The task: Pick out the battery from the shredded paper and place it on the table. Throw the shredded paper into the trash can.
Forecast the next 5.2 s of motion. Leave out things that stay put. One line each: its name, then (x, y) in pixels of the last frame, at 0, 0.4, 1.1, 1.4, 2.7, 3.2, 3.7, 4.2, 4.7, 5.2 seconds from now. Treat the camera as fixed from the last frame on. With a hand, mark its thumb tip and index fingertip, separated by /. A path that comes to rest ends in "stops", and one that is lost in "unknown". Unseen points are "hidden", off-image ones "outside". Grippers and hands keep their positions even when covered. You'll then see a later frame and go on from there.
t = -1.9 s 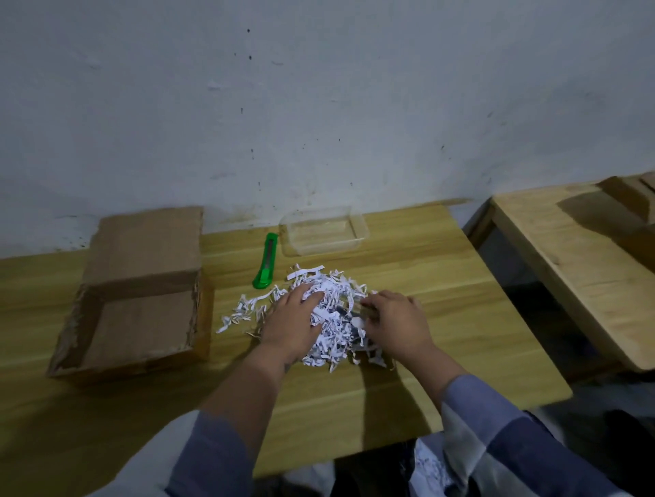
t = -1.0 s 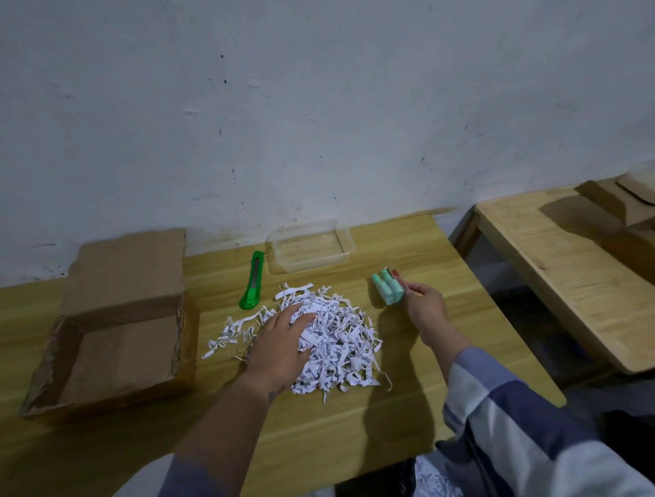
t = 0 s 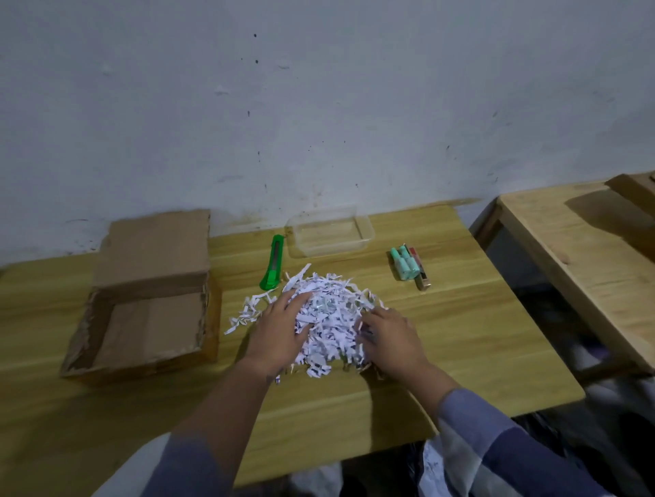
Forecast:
mint green battery bundle: hidden hidden (313, 306) (321, 318) (314, 281) (377, 269) (381, 259) stops
pile of white shredded paper: (327, 323) (311, 327) (312, 332) (320, 340) (345, 343) (345, 343) (345, 343) (340, 343) (331, 342) (324, 338)
left hand: (310, 321)/(308, 289) (299, 326)/(294, 291) (294, 328)/(280, 295) (298, 326)/(288, 295) (304, 271)/(301, 264) (346, 292)/(338, 272) (340, 325)/(332, 298) (324, 303)/(321, 280) (314, 353)/(290, 292) (313, 347)/(324, 294)
right hand: (358, 331)/(357, 324) (326, 312)/(310, 309) (303, 315)/(307, 296) (325, 327)/(324, 301) (357, 303)/(341, 285) (369, 281)/(383, 256) (379, 263)/(392, 254) (374, 303)/(373, 290) (345, 374)/(363, 296) (341, 341)/(330, 298)

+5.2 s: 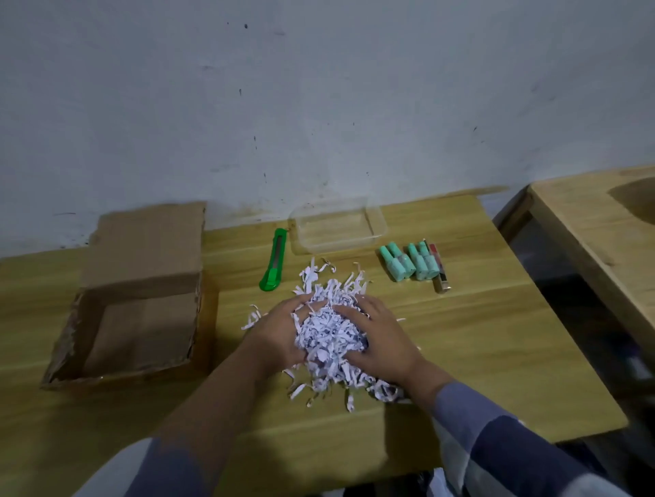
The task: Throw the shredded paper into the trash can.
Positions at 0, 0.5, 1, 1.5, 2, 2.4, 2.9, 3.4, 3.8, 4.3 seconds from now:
pile of white shredded paper: (330, 338) (384, 319) (552, 433) (506, 494) outside (453, 479) stops
small bunch of white paper scraps: hidden (305, 347) (305, 347) (305, 347) (305, 347) (305, 347) (305, 347) (305, 347) (318, 355) (305, 318)
left hand: (316, 355)/(328, 297) (364, 350)/(381, 306) outside/(610, 451) outside/(576, 491) outside/(504, 476) outside outside (323, 437)/(313, 372) (324, 388)/(269, 317) (310, 346)/(279, 306)
right hand: (345, 351)/(335, 302) (403, 357)/(406, 310) outside outside outside outside outside (411, 444)/(426, 398) (347, 383)/(371, 323) (300, 312)/(300, 276)

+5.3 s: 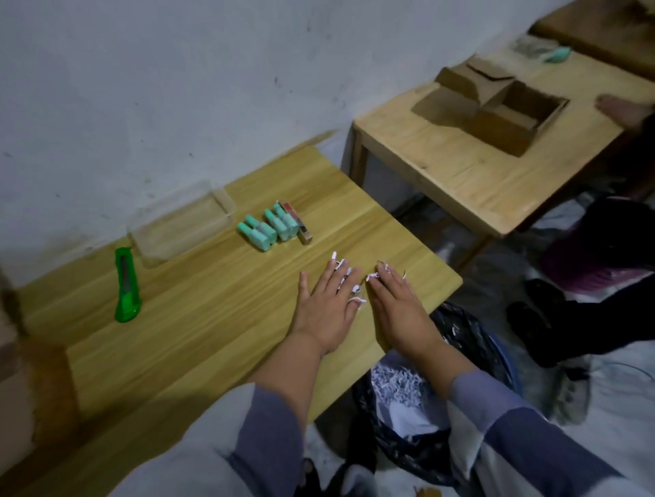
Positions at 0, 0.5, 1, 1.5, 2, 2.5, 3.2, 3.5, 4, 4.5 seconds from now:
small bunch of white paper scraps: (354, 281) (353, 285) (345, 278) (433, 321) (443, 346) hidden hidden hidden hidden hidden
tiny white paper scrap: (334, 256) (331, 254) (331, 254) (331, 254) (331, 254) (331, 254) (367, 268) hidden hidden hidden
left hand: (357, 295)/(357, 264) (322, 290)/(313, 259) (320, 290)/(314, 258) (321, 292)/(313, 259) (305, 296)/(297, 264) (313, 294)/(305, 259) (313, 293)/(305, 260) (312, 293)/(303, 260) (315, 296)/(303, 260) (201, 386)/(207, 343)
right hand: (374, 297)/(370, 275) (337, 312)/(350, 263) (339, 278)/(341, 279) (432, 318)/(431, 325) (435, 343)/(435, 330) (354, 280)/(351, 274) (370, 266)/(370, 268) (450, 325)/(449, 320) (444, 359)/(439, 343) (312, 349)/(301, 331)

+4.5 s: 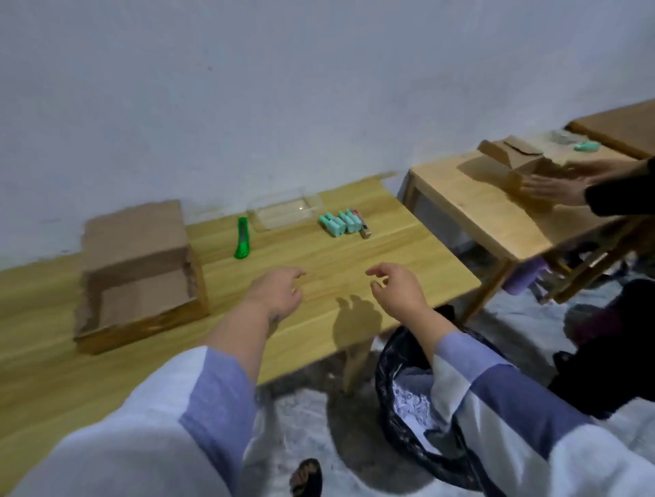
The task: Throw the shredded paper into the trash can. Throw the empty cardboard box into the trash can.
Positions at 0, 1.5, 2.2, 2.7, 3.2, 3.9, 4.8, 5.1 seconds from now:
open brown cardboard box: (138, 279) (178, 257) (450, 282) (543, 362) (459, 398) (447, 398) (424, 396) (424, 396)
left hand: (301, 286)/(305, 266) (121, 259)/(120, 226) (398, 268)/(410, 229) (497, 341)/(515, 306) (435, 374)/(445, 352) (448, 373)/(455, 363) (369, 253)/(372, 244) (293, 225)/(294, 215)
right hand: (373, 279)/(366, 270) (222, 249)/(213, 219) (512, 308)/(516, 265) (617, 408)/(630, 370) (507, 426)/(514, 399) (485, 396)/(482, 390) (427, 253)/(422, 249) (360, 224)/(362, 217)

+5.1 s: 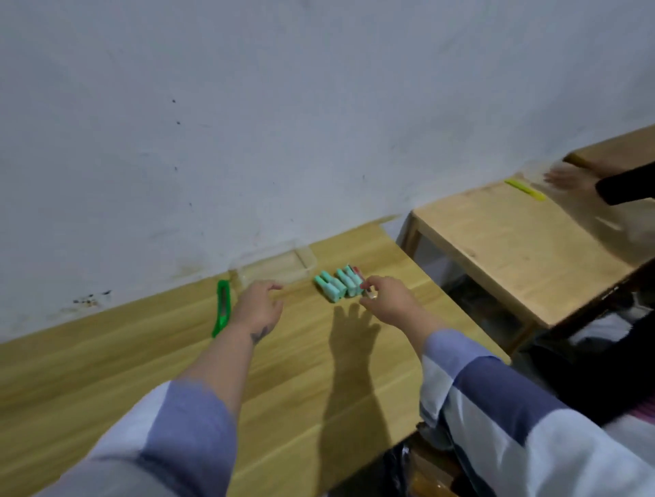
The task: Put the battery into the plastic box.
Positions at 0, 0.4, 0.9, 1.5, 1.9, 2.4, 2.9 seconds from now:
mint green and red battery bundle: (351, 281) (345, 274) (343, 270) (302, 243) (267, 270) stops
mint green battery bundle: (331, 286) (328, 284) (330, 281) (299, 256) (273, 287) (271, 286) (263, 285)
left hand: (281, 301)/(282, 286) (264, 278)/(236, 264) (267, 274)/(231, 262) (275, 280)/(239, 264) (273, 290)/(238, 269) stops
right hand: (361, 299)/(362, 286) (323, 292)/(338, 271) (326, 288)/(335, 273) (304, 267)/(299, 247) (282, 288)/(267, 277) (276, 274)/(270, 259) (267, 286)/(266, 262)

